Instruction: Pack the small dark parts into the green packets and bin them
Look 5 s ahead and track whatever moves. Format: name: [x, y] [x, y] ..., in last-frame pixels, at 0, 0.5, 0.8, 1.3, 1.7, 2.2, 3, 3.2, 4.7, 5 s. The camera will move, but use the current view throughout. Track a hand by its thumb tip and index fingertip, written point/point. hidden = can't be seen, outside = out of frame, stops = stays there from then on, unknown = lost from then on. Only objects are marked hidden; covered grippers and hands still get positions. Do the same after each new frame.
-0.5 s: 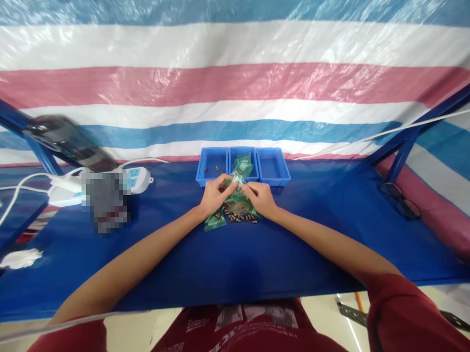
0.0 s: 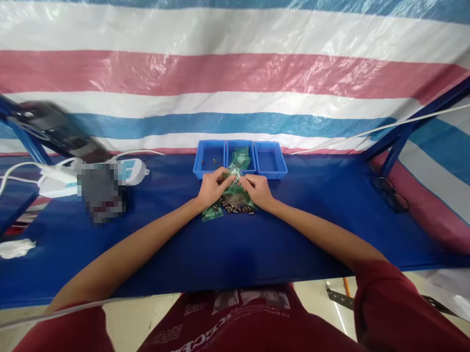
small green foil packet: [234, 175] [234, 176] [234, 176] [233, 174] [234, 174] [236, 174] [246, 160] [241, 161] stops
left hand: [235, 178]/[231, 180] [234, 176]/[228, 184] [234, 179]/[231, 176] [234, 178]/[231, 180] [232, 178]/[232, 171] [231, 179]/[229, 170] [228, 176]/[229, 168] [228, 176]/[230, 169] stops
right hand: [241, 178]/[247, 192] [241, 178]/[246, 192] [240, 178]/[244, 192] [239, 179]/[242, 192] [241, 178]/[240, 189] [238, 181]/[244, 191] [253, 167]/[250, 176] [249, 167]/[245, 174] [245, 189]/[251, 185] [247, 188]/[249, 184]

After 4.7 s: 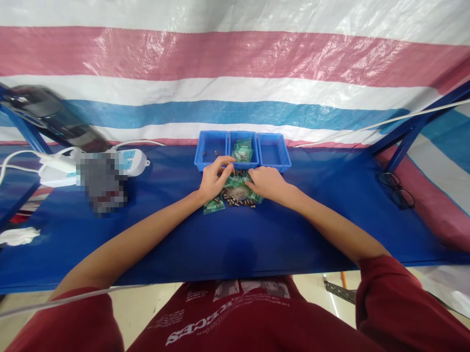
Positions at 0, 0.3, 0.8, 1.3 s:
small green foil packet: hidden hidden [248, 168] [238, 172]
left hand: [233, 167]/[234, 161] [233, 167]/[234, 162] [230, 167]/[236, 165] [230, 170]/[235, 174]
right hand: [247, 182]/[252, 178] [248, 180]/[251, 177] [247, 166]/[248, 166] [242, 171]/[247, 169]

